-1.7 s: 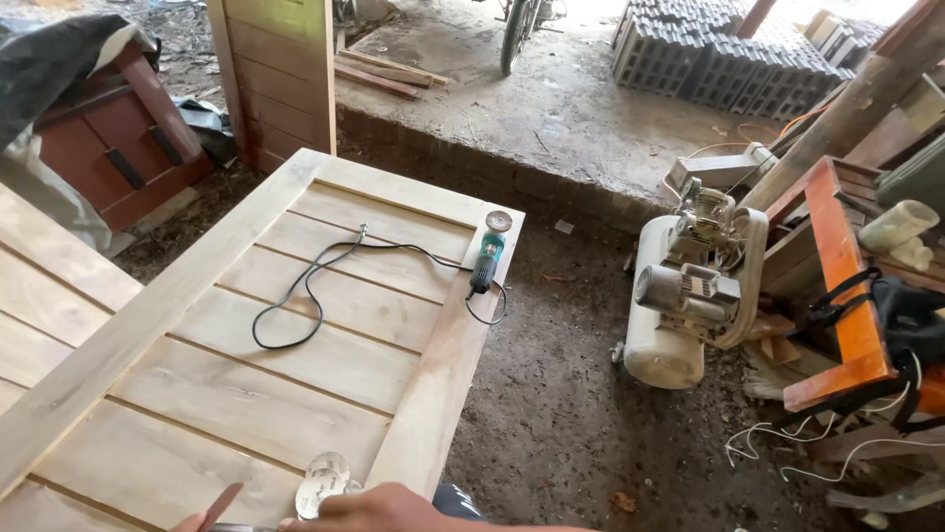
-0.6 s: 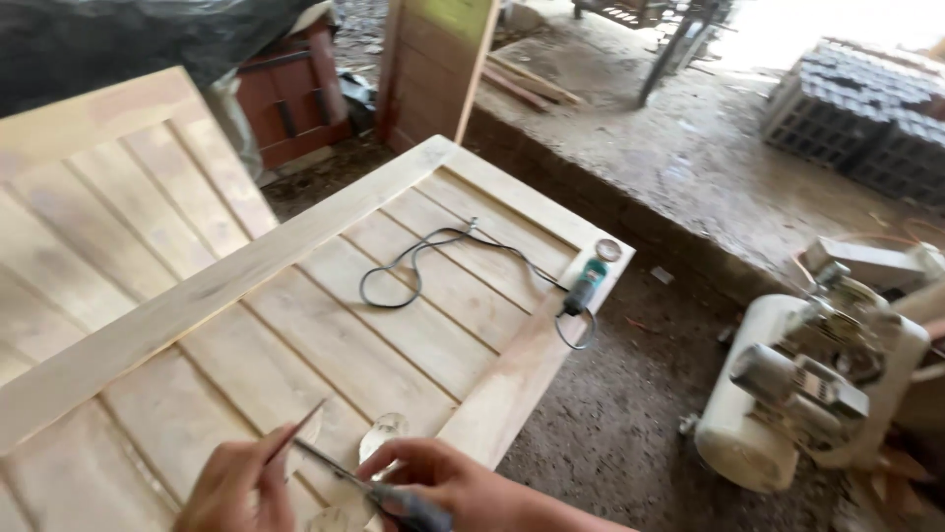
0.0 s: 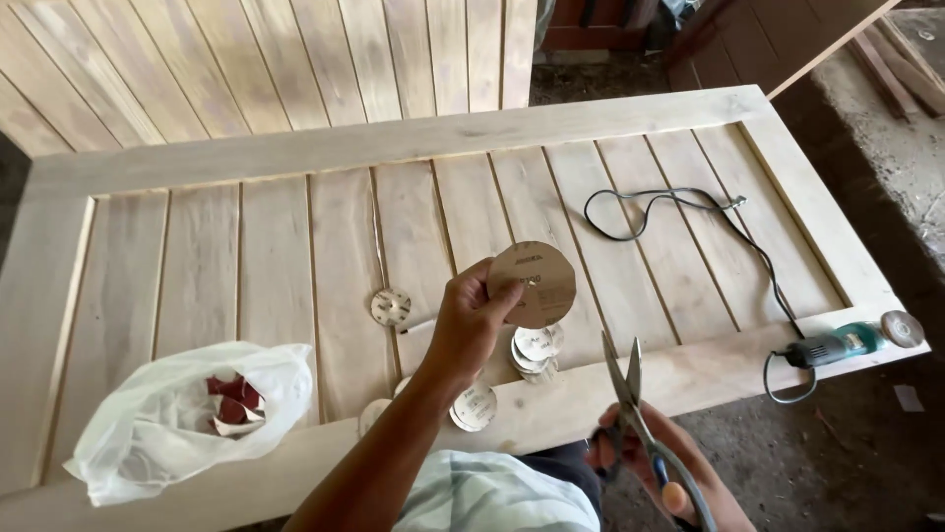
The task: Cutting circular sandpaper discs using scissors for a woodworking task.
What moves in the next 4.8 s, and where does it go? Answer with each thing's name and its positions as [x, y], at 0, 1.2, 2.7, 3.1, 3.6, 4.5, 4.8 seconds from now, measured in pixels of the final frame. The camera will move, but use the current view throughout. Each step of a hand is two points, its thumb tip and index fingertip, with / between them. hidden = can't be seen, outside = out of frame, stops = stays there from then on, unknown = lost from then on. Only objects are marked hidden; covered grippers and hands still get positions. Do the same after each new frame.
scissors with dark handles: [638, 421] [575, 393] [582, 405] [581, 404] [585, 406] [590, 401] [590, 396]
round sandpaper disc: [532, 284] [559, 300] [557, 309] [559, 310] [559, 309] [550, 303] [569, 309]
left hand: [520, 279]/[530, 274] [551, 303]/[537, 289] [546, 302]/[528, 295] [549, 300]/[531, 296] [549, 300]/[531, 294] [537, 303]/[538, 304] [552, 309]/[552, 316]
right hand: [671, 480]/[610, 410] [553, 412]/[549, 380] [566, 418]/[563, 379] [569, 428]/[564, 377] [559, 428]/[566, 374] [605, 428]/[554, 411] [596, 411]/[553, 405]

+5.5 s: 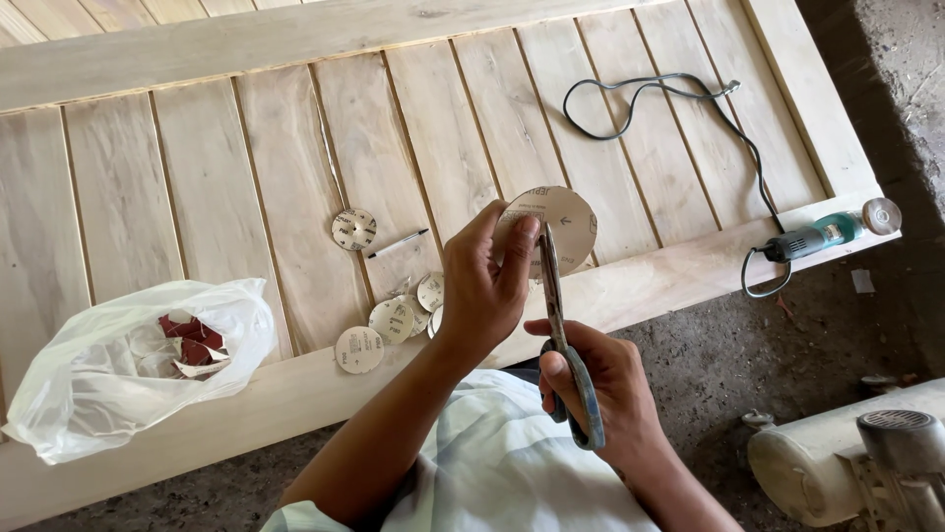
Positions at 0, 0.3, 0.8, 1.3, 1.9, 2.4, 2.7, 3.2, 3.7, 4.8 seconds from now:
scissors with dark handles: [561, 343] [558, 339] [568, 340] [584, 330] [597, 332] [603, 355] [598, 352] [599, 357] [597, 359] [590, 335]
round sandpaper disc: [546, 231] [551, 230] [562, 232] [548, 239] [577, 243] [577, 251] [566, 249] [576, 257] [576, 258] [577, 234]
left hand: [533, 216]/[532, 238] [535, 215]/[534, 234] [545, 224]/[551, 235] [515, 210]/[517, 244] [550, 232]/[538, 251] [545, 238]/[538, 222] [551, 242]/[549, 234] [560, 242]/[561, 249] [558, 241]/[558, 256] [560, 236]/[555, 237]
right hand: [540, 353]/[527, 329] [528, 355]/[536, 314] [539, 356]/[537, 318] [609, 382]/[541, 338] [614, 365]/[547, 339] [575, 378]/[570, 339] [572, 373]/[570, 336] [566, 378]/[571, 334] [563, 378]/[570, 328] [588, 349]/[551, 336]

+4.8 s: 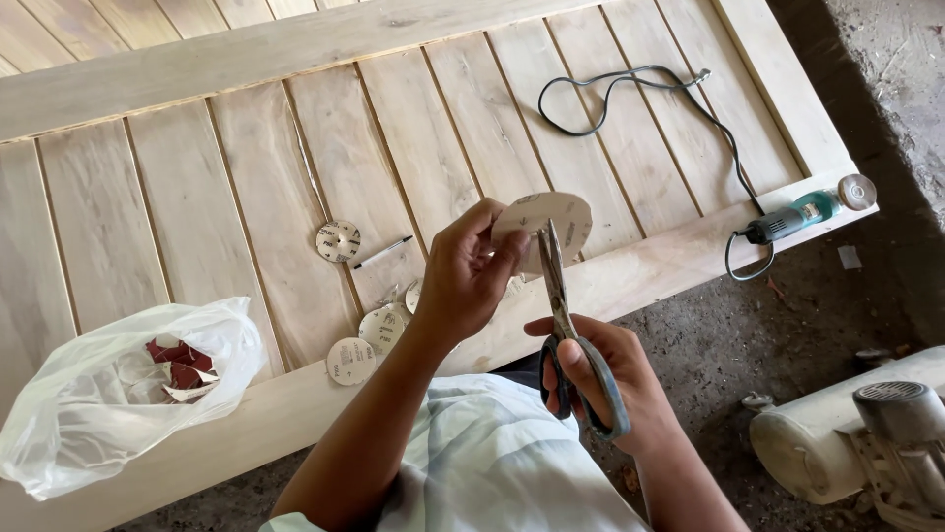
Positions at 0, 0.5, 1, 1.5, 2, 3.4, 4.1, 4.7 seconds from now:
scissors with dark handles: [565, 328] [551, 333] [569, 325] [579, 340] [579, 339] [577, 339] [591, 323] [580, 346]
round sandpaper disc: [545, 229] [535, 232] [553, 232] [542, 243] [552, 242] [558, 233] [572, 231] [558, 242]
left hand: [528, 233]/[524, 234] [511, 216]/[521, 238] [518, 222]/[531, 234] [515, 219]/[513, 242] [528, 218]/[529, 230] [521, 224]/[522, 253] [537, 244]/[540, 250] [524, 227]/[526, 247]
right hand: [563, 341]/[529, 332] [525, 351]/[522, 322] [565, 370]/[531, 315] [551, 367]/[555, 310] [550, 367]/[557, 322] [547, 363]/[549, 319] [602, 378]/[553, 328] [548, 368]/[554, 331]

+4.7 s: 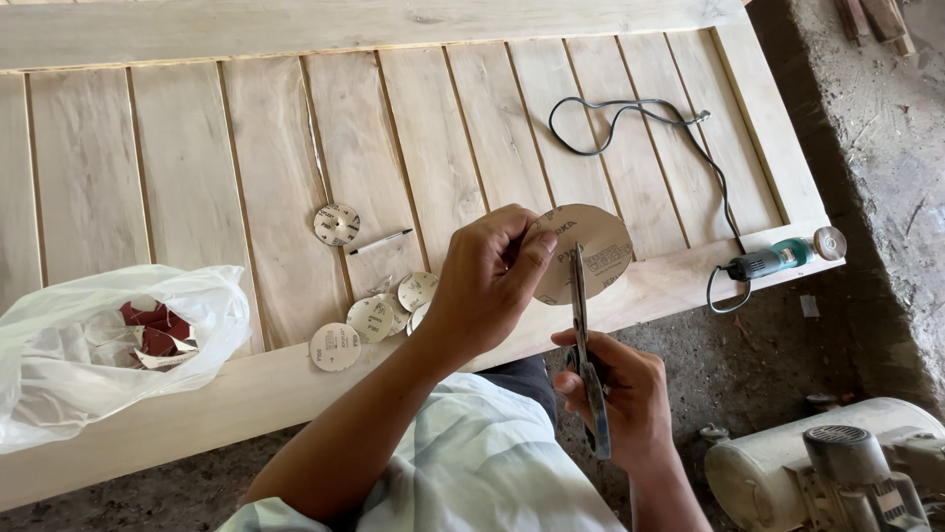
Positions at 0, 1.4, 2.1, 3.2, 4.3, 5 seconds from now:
scissors with dark handles: [583, 358] [602, 353] [588, 373] [574, 385] [603, 363] [574, 357]
round sandpaper disc: [579, 253] [582, 264] [570, 264] [513, 199] [469, 223] [420, 303]
left hand: [548, 234]/[546, 254] [557, 236]/[561, 215] [555, 237]/[552, 221] [503, 206]/[494, 172] [474, 222]/[465, 211] [412, 356]/[434, 309]
right hand: [552, 375]/[557, 342] [640, 400]/[561, 362] [553, 389]/[563, 348] [581, 423]/[541, 389] [595, 381]/[580, 366] [562, 374]/[556, 365]

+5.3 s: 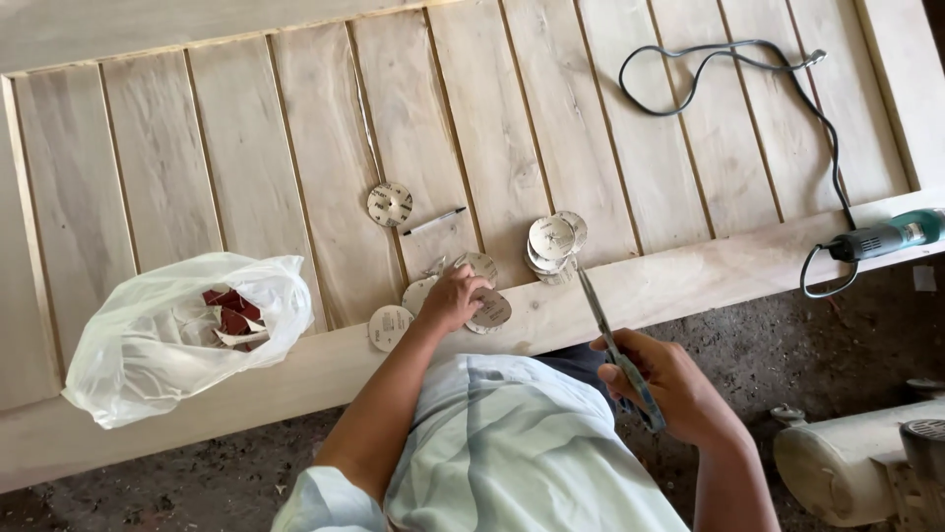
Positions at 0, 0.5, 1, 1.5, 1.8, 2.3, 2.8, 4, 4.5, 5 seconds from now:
scissors with dark handles: [616, 352] [593, 339] [619, 323] [628, 302] [632, 331] [641, 307] [651, 310] [629, 279] [584, 281] [502, 253]
round sandpaper disc: hidden [517, 254] [573, 216] [589, 209] [606, 217] [610, 198] [632, 198] [616, 170] [604, 176] [549, 195]
left hand: [480, 307]/[486, 284] [521, 266]/[520, 248] [566, 223]/[572, 212] [581, 209]/[593, 192] [588, 207]/[608, 191] [582, 185]/[618, 169] [589, 196]/[635, 178] [594, 171]/[624, 151] [588, 190]/[611, 163] [620, 227]/[645, 211]
right hand: [597, 366]/[597, 353] [602, 365]/[591, 317] [630, 348]/[616, 294] [640, 347]/[629, 284] [657, 354]/[624, 303] [658, 330]/[632, 279] [663, 336]/[652, 270] [620, 315]/[612, 258] [590, 313]/[589, 264] [547, 316]/[535, 271]

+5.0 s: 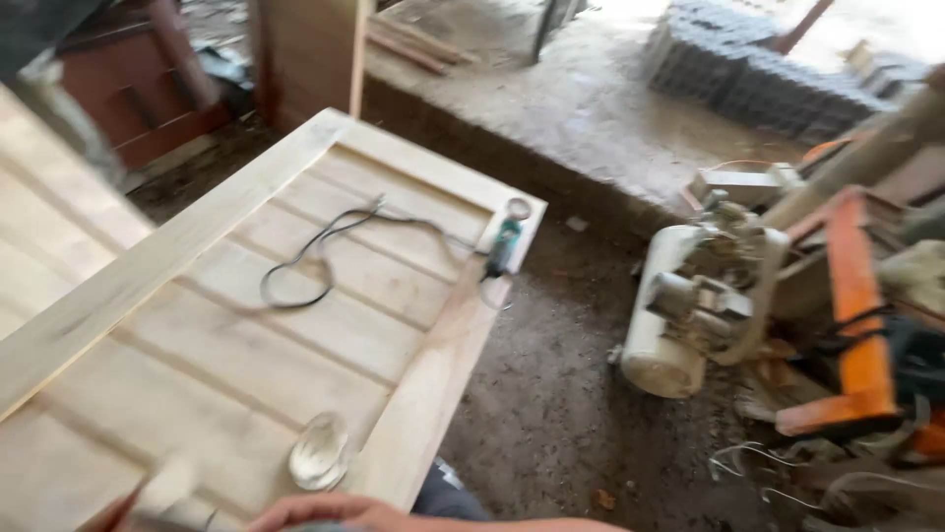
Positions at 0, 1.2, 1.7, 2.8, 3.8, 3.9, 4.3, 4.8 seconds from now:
scissors with dark handles: [236, 526] hidden hidden [374, 479] [405, 474] [396, 479] [373, 474] [362, 473]
round sandpaper disc: [160, 494] hidden [161, 455] [285, 425] [293, 436] [292, 436] [268, 430] [291, 414]
right hand: outside/[287, 507] [350, 472]/[347, 469] [374, 516]/[351, 491] [366, 518]/[371, 484] [386, 513]/[394, 486] [391, 518]/[394, 487] [385, 509]/[379, 499] [364, 499]/[365, 507]

